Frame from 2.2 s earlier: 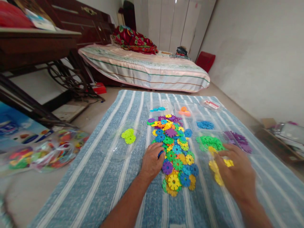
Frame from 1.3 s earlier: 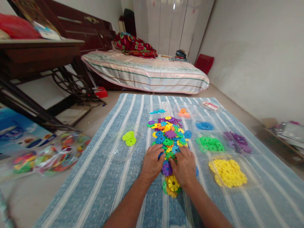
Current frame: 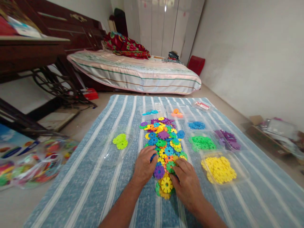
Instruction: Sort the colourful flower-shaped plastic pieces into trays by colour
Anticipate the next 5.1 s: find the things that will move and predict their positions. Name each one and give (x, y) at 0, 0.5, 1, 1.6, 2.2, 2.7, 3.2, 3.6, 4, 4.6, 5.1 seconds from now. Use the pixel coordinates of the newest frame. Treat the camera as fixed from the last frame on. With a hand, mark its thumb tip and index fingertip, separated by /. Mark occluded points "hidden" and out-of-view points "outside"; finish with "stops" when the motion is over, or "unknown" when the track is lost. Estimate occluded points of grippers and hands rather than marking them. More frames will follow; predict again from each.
purple flower piece: (159, 172) (159, 172) (159, 172) (159, 172) (160, 165) hidden hidden hidden hidden hidden hidden
orange flower piece: hidden hidden hidden hidden hidden hidden hidden hidden hidden (172, 168) (172, 155)
right hand: (174, 173)/(171, 170) (182, 171)/(180, 167) (179, 167)/(178, 168) (159, 177)/(160, 171) (163, 170)/(159, 169) (234, 137)/(235, 139) (177, 167)/(177, 161) (179, 163)/(177, 165) (180, 149)/(181, 154) (187, 164)/(189, 167) (168, 160)/(168, 158)

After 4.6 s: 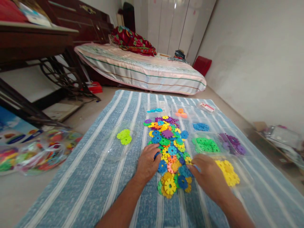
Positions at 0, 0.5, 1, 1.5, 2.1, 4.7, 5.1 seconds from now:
orange flower piece: (175, 167) (176, 154) (177, 143) hidden hidden hidden hidden
left hand: (159, 154)/(162, 153) (159, 154)/(162, 153) (158, 154)/(160, 154) (159, 154)/(161, 153) (158, 154)/(161, 152) (157, 146)/(159, 145) (155, 149)/(155, 146)
right hand: (191, 164)/(192, 167) (171, 159)/(171, 157) (182, 137)/(181, 141) (185, 130)/(184, 133) (174, 148)/(173, 147) (190, 182)/(187, 178) (193, 184)/(190, 179)

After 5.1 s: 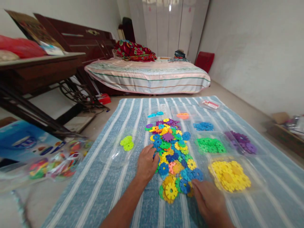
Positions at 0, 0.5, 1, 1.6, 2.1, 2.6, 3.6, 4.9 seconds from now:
blue flower piece: (198, 174) (198, 174) (195, 174) (196, 172) (199, 143) (202, 120) stops
right hand: (195, 188)/(192, 184) (196, 184)/(196, 176) (201, 181)/(199, 176) (201, 174)/(200, 179) (206, 131)/(209, 127) (198, 181)/(195, 178) (197, 169)/(197, 167) (191, 187)/(191, 192)

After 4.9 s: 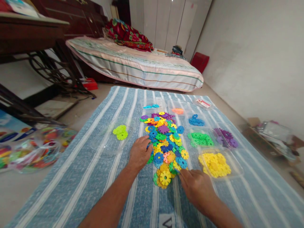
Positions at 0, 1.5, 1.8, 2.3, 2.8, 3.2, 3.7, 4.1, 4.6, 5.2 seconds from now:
light blue flower piece: (182, 163) (182, 163) (182, 165) (177, 163) (156, 107) (158, 106) hidden hidden hidden hidden
left hand: (151, 145)/(151, 143) (151, 145)/(152, 143) (151, 145)/(153, 143) (174, 166)/(177, 164) (157, 114)/(157, 115) (164, 139)/(165, 139) (178, 163)/(174, 160) (178, 158)/(173, 161) (158, 110)/(158, 117) (157, 141)/(157, 147)
right hand: (183, 175)/(183, 179) (185, 169)/(185, 165) (185, 169)/(185, 170) (183, 165)/(180, 171) (183, 169)/(179, 171) (186, 170)/(181, 172) (186, 169)/(182, 172) (187, 169)/(182, 172) (186, 169)/(181, 171) (166, 182)/(164, 174)

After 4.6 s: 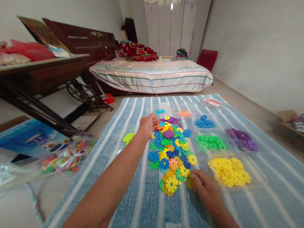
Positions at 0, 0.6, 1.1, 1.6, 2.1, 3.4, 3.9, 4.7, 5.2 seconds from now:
large yellow flower piece: (171, 184) (171, 186) (235, 169) hidden hidden hidden hidden hidden hidden
dark yellow flower piece: hidden (193, 175) (193, 175) (193, 176) (226, 167) hidden hidden hidden hidden
small dark blue flower piece: hidden hidden hidden hidden hidden hidden hidden (132, 144) (124, 158)
left hand: (160, 116)/(161, 123) (162, 146)/(163, 152) (161, 148)/(162, 151) (161, 149)/(163, 150) (161, 149)/(163, 150) (172, 156)/(173, 158) (186, 161)/(183, 161) (133, 142)/(131, 148) (122, 153)/(124, 153)
right hand: (193, 175)/(189, 177) (173, 188)/(172, 180) (231, 173)/(235, 168) (194, 179)/(194, 174) (221, 170)/(223, 166) (189, 177)/(190, 170) (187, 174)/(187, 167) (188, 178)/(188, 171) (189, 179)/(188, 172)

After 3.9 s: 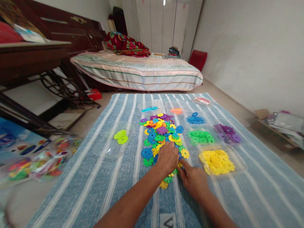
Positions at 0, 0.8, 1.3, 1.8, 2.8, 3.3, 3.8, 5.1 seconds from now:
small dark blue flower piece: hidden (124, 142) (115, 156) stops
dark blue flower piece: hidden hidden hidden hidden hidden (178, 163) (164, 155) (119, 150)
small yellow flower piece: hidden hidden hidden hidden hidden hidden (179, 166) (206, 156)
left hand: (179, 156)/(176, 156) (125, 140)/(123, 146) (112, 152)/(115, 151) (121, 147)/(121, 146) (178, 161)/(176, 159) (176, 167)/(175, 164) (159, 157)/(159, 157) (161, 174)/(159, 172)

